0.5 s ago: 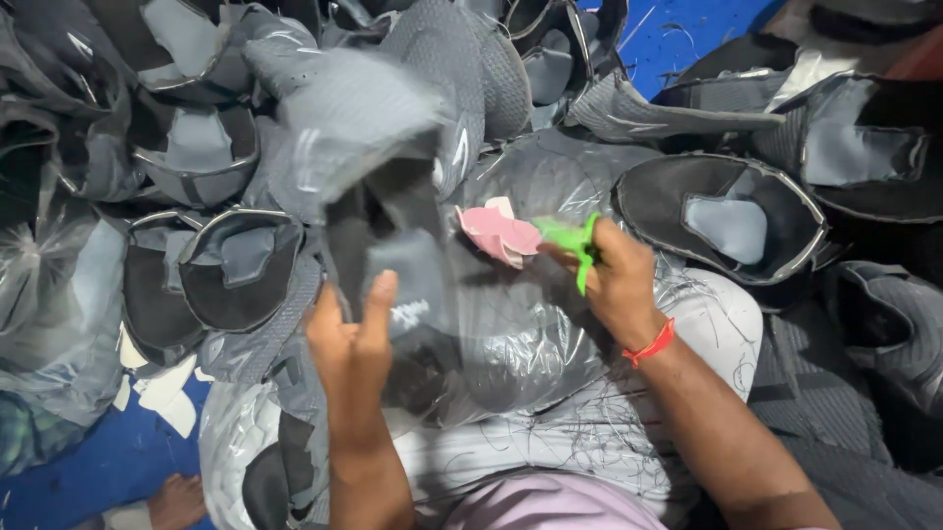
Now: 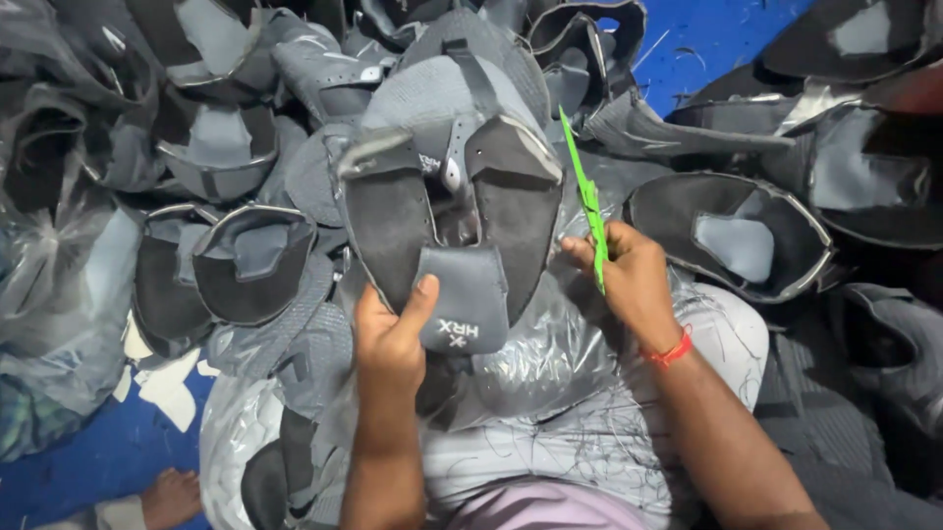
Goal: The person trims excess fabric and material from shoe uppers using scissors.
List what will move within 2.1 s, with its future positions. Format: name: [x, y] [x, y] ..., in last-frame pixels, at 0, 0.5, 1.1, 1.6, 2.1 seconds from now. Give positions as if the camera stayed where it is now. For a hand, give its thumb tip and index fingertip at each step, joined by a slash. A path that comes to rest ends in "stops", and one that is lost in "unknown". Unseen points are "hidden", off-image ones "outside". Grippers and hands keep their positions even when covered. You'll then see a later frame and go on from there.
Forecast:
grey HRX shoe upper: [449, 206] [464, 224] [473, 229] [596, 244] [439, 219]
green scissors: [589, 206] [616, 195] [692, 179] [712, 159] [661, 203]
left hand: [428, 281]/[430, 258] [436, 291]/[434, 259] [445, 293]/[443, 270] [513, 337]/[520, 275] [430, 291]/[428, 275]
right hand: [568, 247]/[584, 260] [576, 244]/[588, 245] [594, 227]/[618, 226] [594, 245]/[609, 214] [587, 245]/[604, 240]

